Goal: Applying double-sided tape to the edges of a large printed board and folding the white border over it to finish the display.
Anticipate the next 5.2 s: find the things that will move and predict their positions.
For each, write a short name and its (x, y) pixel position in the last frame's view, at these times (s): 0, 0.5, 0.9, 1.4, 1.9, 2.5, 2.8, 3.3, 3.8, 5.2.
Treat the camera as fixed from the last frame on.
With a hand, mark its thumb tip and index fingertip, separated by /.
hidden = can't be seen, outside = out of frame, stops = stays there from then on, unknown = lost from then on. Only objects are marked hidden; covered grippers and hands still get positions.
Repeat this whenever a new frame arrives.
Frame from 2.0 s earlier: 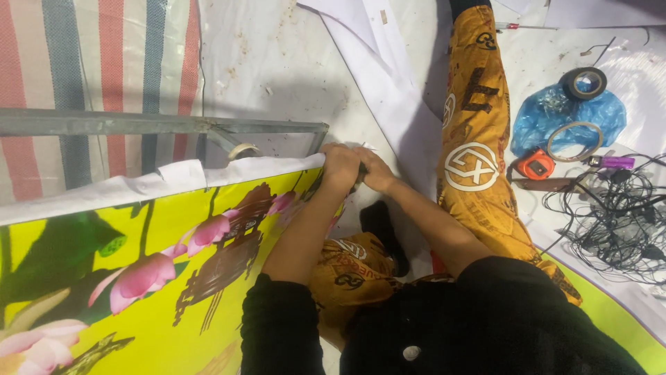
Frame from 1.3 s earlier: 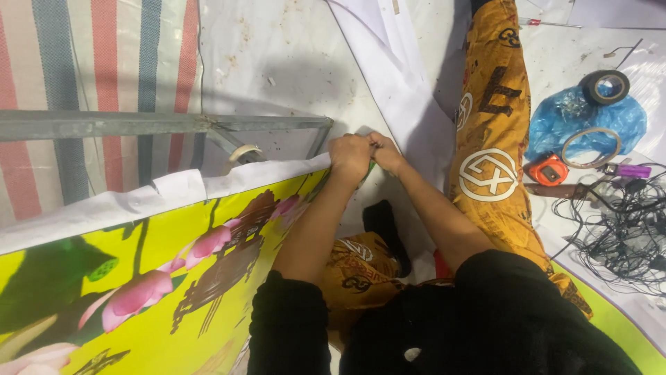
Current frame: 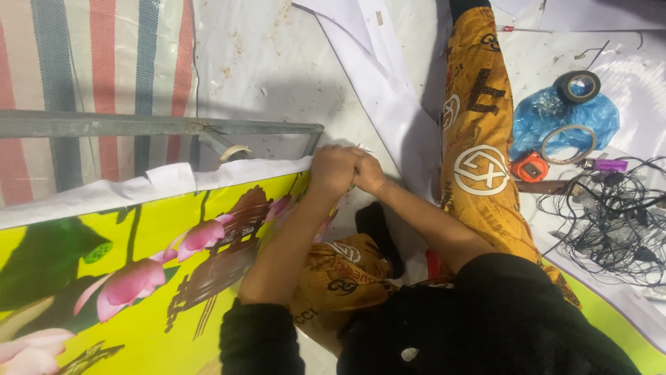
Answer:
yellow lotus-print board: (148, 276) (145, 269) (160, 237) (168, 211) (163, 215) (143, 245) (150, 248) (130, 278) (119, 285) (119, 285)
thin white double-sided tape roll: (568, 144) (568, 144) (568, 144) (568, 144) (568, 144) (559, 157) (589, 147) (382, 152) (326, 177) (333, 178)
left hand: (343, 153)/(344, 162) (333, 162)/(335, 159) (326, 156)/(328, 159) (322, 156)/(318, 158) (320, 155)/(318, 158) (324, 155)/(322, 155) (328, 153)/(328, 144) (343, 166)/(338, 134) (315, 175)/(317, 159) (343, 193)/(310, 161)
right hand: (348, 169)/(338, 156) (348, 180)/(337, 157) (359, 178)/(348, 154) (549, 134)/(555, 117) (526, 175)/(536, 152) (534, 152)/(539, 143) (574, 138)/(592, 126) (406, 152)/(414, 105) (369, 161)/(355, 132) (377, 149)/(360, 123)

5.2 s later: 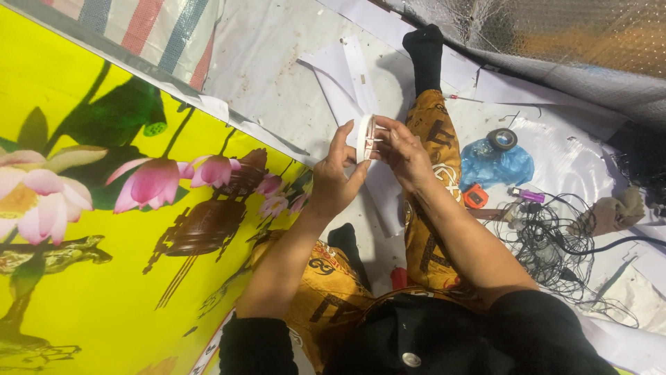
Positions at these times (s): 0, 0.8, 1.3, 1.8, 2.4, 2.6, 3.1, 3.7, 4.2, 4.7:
thin white double-sided tape roll: (364, 140) (364, 144) (379, 150) (372, 148) (366, 146) (366, 149) (360, 140) (360, 135) (368, 134) (367, 134)
left hand: (365, 163)/(347, 122) (344, 161)/(351, 157) (367, 169)/(368, 159) (375, 169)/(371, 155) (343, 150)/(346, 147) (346, 154)/(350, 155) (341, 153)/(347, 149) (349, 147)/(347, 132) (365, 160)/(363, 155) (366, 162)/(362, 156)
right hand: (394, 132)/(378, 117) (369, 156)/(375, 118) (401, 129)/(380, 127) (387, 133)/(373, 137) (386, 139)/(384, 145) (381, 144)/(381, 146) (370, 157)/(380, 134) (366, 154)/(379, 128) (376, 150)/(390, 129) (376, 151)/(390, 135)

